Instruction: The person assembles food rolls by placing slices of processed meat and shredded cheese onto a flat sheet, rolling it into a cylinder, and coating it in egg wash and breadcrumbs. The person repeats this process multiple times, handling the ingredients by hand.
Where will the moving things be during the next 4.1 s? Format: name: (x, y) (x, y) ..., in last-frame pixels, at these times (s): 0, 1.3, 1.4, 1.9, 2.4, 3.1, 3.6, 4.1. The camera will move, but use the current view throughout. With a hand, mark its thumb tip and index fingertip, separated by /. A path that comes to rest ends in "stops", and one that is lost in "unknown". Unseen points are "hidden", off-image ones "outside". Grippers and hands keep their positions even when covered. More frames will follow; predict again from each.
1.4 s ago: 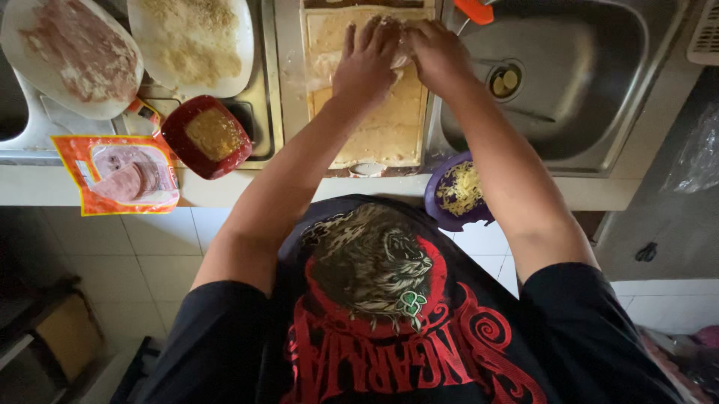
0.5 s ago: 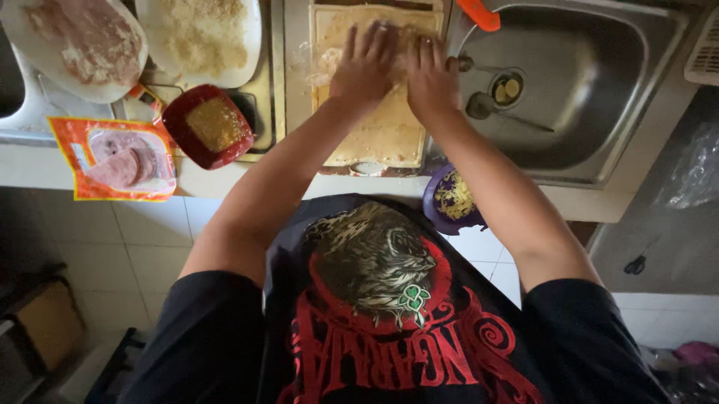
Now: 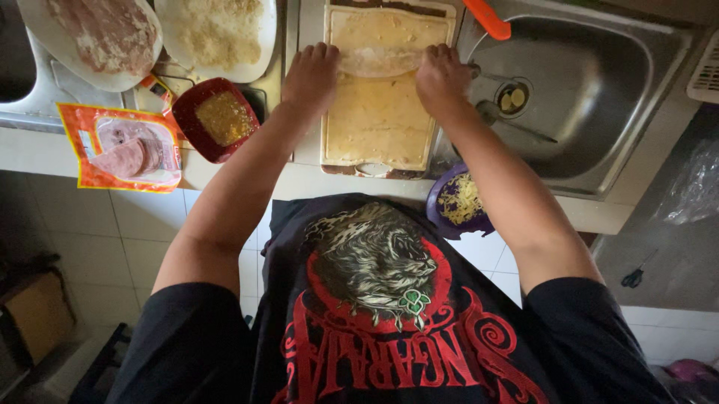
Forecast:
plastic-wrapped meat roll: (380, 61) (420, 106) (416, 97) (396, 97) (400, 108) (366, 116) (378, 127) (392, 126)
left hand: (327, 71)/(331, 55) (348, 115)/(361, 125) (347, 114)/(348, 108) (327, 72)/(352, 68) (329, 109)/(346, 96) (316, 90)/(346, 95) (314, 123)/(325, 110) (333, 92)/(342, 109)
right hand: (429, 74)/(434, 62) (500, 95)/(476, 98) (482, 90)/(462, 87) (465, 115)/(454, 102) (472, 110)/(450, 102) (410, 151)/(418, 139) (435, 132)/(409, 152) (453, 155)/(454, 136)

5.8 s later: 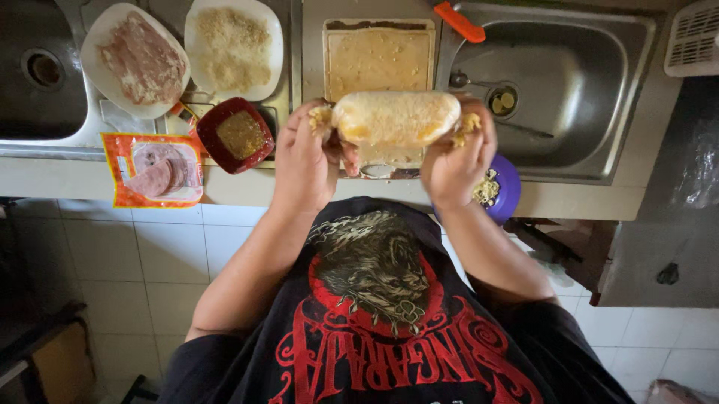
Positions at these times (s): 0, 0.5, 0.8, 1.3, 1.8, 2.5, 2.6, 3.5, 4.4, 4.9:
plastic-wrapped meat roll: (395, 117) (378, 126) (387, 117) (369, 110) (357, 91) outside outside outside outside outside
left hand: (315, 111)/(333, 112) (305, 123)/(317, 105) (330, 114)/(312, 105) (317, 117)/(330, 85) (322, 76)/(331, 67) outside outside outside outside outside
right hand: (452, 110)/(447, 101) (448, 117)/(409, 113) (455, 114)/(415, 105) (423, 124)/(401, 126) (391, 86)/(393, 74) outside outside outside outside outside

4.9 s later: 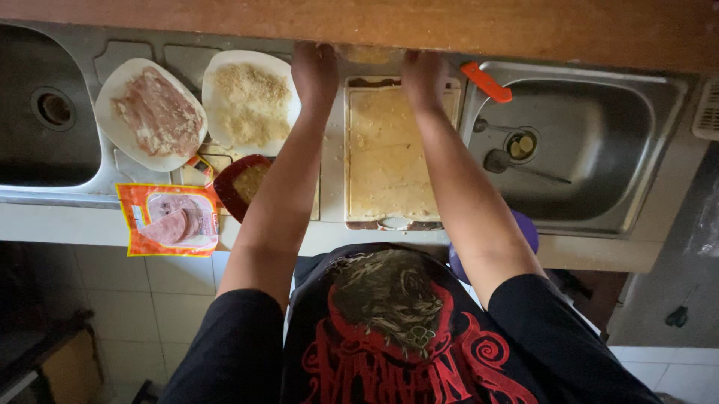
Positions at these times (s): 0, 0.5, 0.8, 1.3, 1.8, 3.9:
left hand: (324, 42)/(324, 41) (351, 74)/(344, 45) (324, 178)/(321, 156) (196, 159)/(183, 151) (241, 145)/(236, 131) (386, 147)/(396, 128)
right hand: (412, 46)/(415, 58) (397, 64)/(397, 50) (424, 129)/(417, 113) (427, 164)/(423, 151) (448, 182)/(448, 170) outside

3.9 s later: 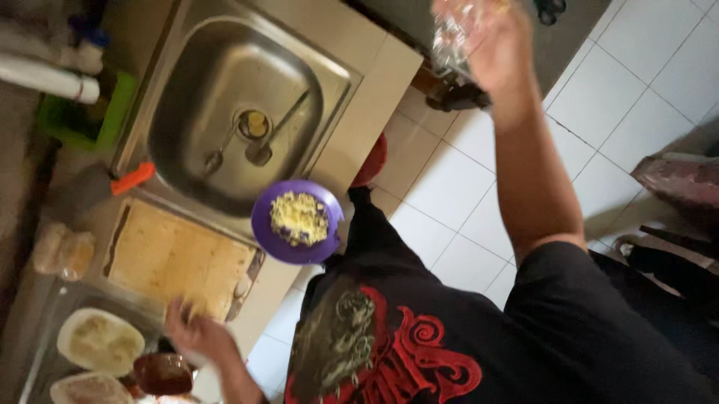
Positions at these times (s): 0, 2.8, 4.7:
clear plastic wrap sheet: (453, 39) (279, 130) (258, 69)
left hand: (192, 313)/(177, 296) (266, 237)/(241, 228) unknown
right hand: (480, 18)/(467, 7) (207, 170)/(204, 162) (266, 191)/(258, 191)

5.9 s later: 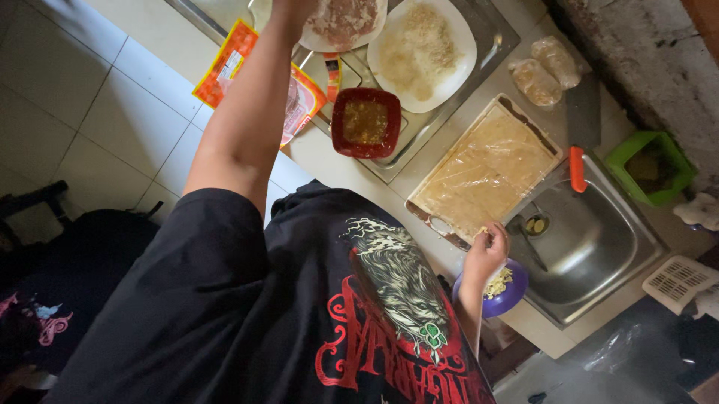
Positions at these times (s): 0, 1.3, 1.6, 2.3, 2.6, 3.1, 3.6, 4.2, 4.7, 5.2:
floured raw chicken fillet: (343, 19) hidden (413, 50) (530, 260) (538, 267) (527, 257) (513, 252) (533, 241) stops
pink ham slice: hidden hidden hidden (333, 146) (333, 146) (333, 146) (333, 146) (333, 146) (356, 155) (367, 167)
right hand: (485, 232)/(487, 225) (484, 223)/(485, 213) (488, 210)/(492, 199) (538, 270)/(538, 258) (550, 280)/(554, 274) (524, 277)/(529, 269) (511, 275)/(516, 268) (504, 277)/(508, 271) (489, 276)/(492, 270) (487, 275)/(490, 269)

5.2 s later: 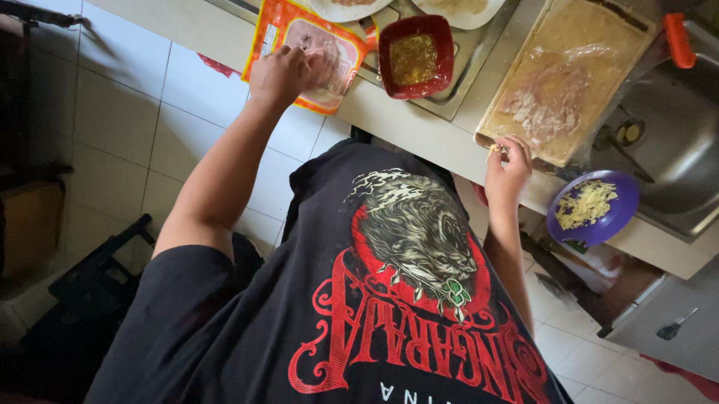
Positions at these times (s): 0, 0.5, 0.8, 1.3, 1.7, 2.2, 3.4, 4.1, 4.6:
pink ham slice: (311, 65) (327, 35) (526, 108) (540, 101) (541, 90) (583, 95) (583, 95) (583, 95) hidden
handful of shredded cheese: hidden hidden hidden hidden hidden hidden (598, 196) (630, 194) (526, 100)
left hand: (303, 62)/(297, 63) (323, 46)/(323, 37) (496, 140)/(513, 124) (502, 100)/(504, 77) (501, 85)/(501, 78) (525, 116)/(536, 93) (562, 177)/(575, 169) (508, 106)/(522, 90) (516, 105)/(530, 82)
right hand: (497, 150)/(499, 141) (489, 138)/(488, 126) (521, 118)/(527, 99) (553, 104)/(553, 92) (543, 93)/(556, 84) (628, 202)/(630, 198) (595, 201)/(604, 192) (626, 194)/(637, 181) (534, 106)/(535, 90)

